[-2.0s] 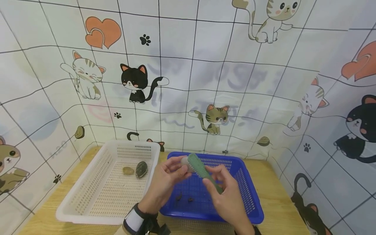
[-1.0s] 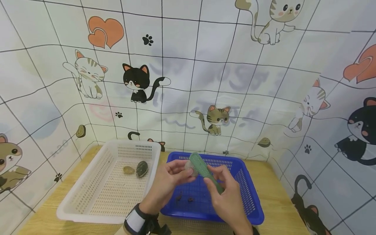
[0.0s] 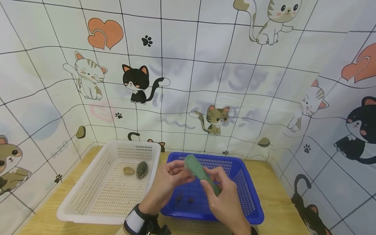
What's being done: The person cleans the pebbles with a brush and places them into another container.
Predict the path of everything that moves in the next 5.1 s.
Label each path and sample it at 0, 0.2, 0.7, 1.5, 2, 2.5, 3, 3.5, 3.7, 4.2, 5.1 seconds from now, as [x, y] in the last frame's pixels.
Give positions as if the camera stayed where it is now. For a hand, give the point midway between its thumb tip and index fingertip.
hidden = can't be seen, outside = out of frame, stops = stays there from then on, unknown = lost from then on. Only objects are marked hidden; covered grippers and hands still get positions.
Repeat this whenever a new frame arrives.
green scrub brush: [201, 174] [205, 172] [200, 171] [209, 169] [216, 176] [217, 177] [220, 177] [225, 175] [227, 174] [230, 173] [234, 171]
pale gray pebble: [187, 167] [189, 168] [188, 167] [190, 170] [176, 169] [150, 163] [141, 160] [140, 177] [139, 184] [139, 189] [139, 189]
left hand: [193, 167] [193, 166] [193, 167] [192, 168] [177, 166] [153, 159] [145, 158] [144, 177] [143, 183] [138, 183] [191, 173]
right hand: [205, 177] [208, 175] [204, 176] [212, 172] [219, 178] [220, 179] [223, 178] [228, 176] [230, 175] [233, 174] [238, 173]

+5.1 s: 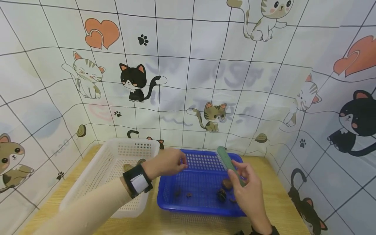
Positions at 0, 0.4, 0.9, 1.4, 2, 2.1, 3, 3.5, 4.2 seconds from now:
green scrub brush: [230, 166] [234, 164] [242, 162] [244, 161] [244, 161] [244, 161] [246, 161] [240, 162] [228, 165]
reddish-brown pebble: [227, 184] [227, 184] [229, 184] hidden hidden hidden [220, 169] [213, 161] [201, 160]
left hand: [188, 168] [216, 179] [234, 183] [231, 190] [230, 188] [230, 189] [224, 176] [219, 163] [203, 159]
right hand: [233, 167] [238, 166] [246, 162] [247, 162] [247, 163] [247, 163] [250, 162] [244, 163] [231, 168]

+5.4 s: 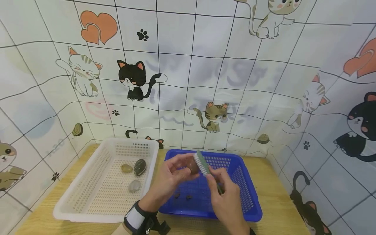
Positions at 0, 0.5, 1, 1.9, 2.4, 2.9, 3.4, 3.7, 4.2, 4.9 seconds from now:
green scrub brush: [208, 172] [209, 171] [205, 174] [206, 175] [210, 173] [204, 177] [208, 174] [204, 176] [203, 176] [219, 169]
right hand: [211, 176] [213, 176] [209, 181] [209, 181] [213, 178] [207, 183] [210, 180] [208, 182] [208, 182] [223, 173]

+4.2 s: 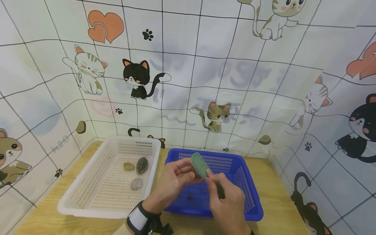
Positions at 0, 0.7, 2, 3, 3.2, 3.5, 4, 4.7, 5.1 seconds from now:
green scrub brush: [206, 174] [222, 168] [213, 171] [205, 175] [208, 173] [206, 174] [209, 172] [206, 175] [210, 172]
reddish-brown pebble: [196, 172] [195, 165] [191, 168] [191, 166] [195, 168] [191, 161] [197, 170] [194, 171] [194, 166]
left hand: [201, 167] [197, 161] [192, 162] [197, 163] [199, 165] [193, 161] [200, 169] [200, 170] [197, 165]
right hand: [210, 180] [226, 172] [217, 172] [208, 178] [211, 177] [210, 178] [212, 177] [208, 180] [213, 178]

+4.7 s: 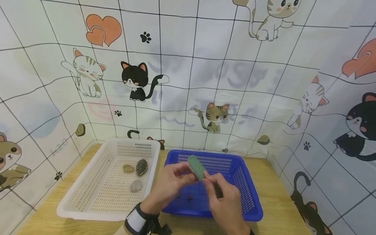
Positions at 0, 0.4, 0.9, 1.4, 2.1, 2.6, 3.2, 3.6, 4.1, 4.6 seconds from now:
green scrub brush: [204, 176] [209, 173] [206, 175] [202, 177] [220, 168] [221, 167] [226, 165] [232, 163] [235, 162] [236, 162]
reddish-brown pebble: [193, 172] [193, 167] [195, 173] [187, 166] [197, 169] [193, 163] [191, 158] [197, 158] [205, 167] [207, 173]
left hand: [199, 171] [196, 165] [200, 173] [194, 165] [200, 168] [194, 161] [198, 158] [205, 164] [208, 176] [208, 179]
right hand: [207, 181] [211, 179] [209, 180] [205, 183] [223, 173] [225, 169] [230, 168] [236, 166] [239, 166] [240, 164]

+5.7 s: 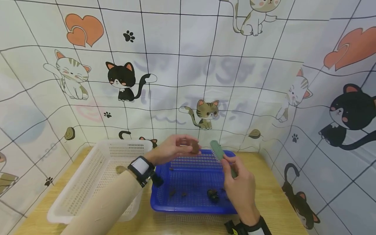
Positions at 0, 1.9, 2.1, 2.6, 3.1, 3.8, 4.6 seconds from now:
reddish-brown pebble: [194, 147] hidden hidden [125, 166] stops
dark pebble: [213, 195] [213, 195] [213, 195] [213, 195] [213, 195] [214, 196] [196, 162]
left hand: [197, 145] [138, 153] [154, 153] [199, 175] [214, 195] [216, 198] [205, 165]

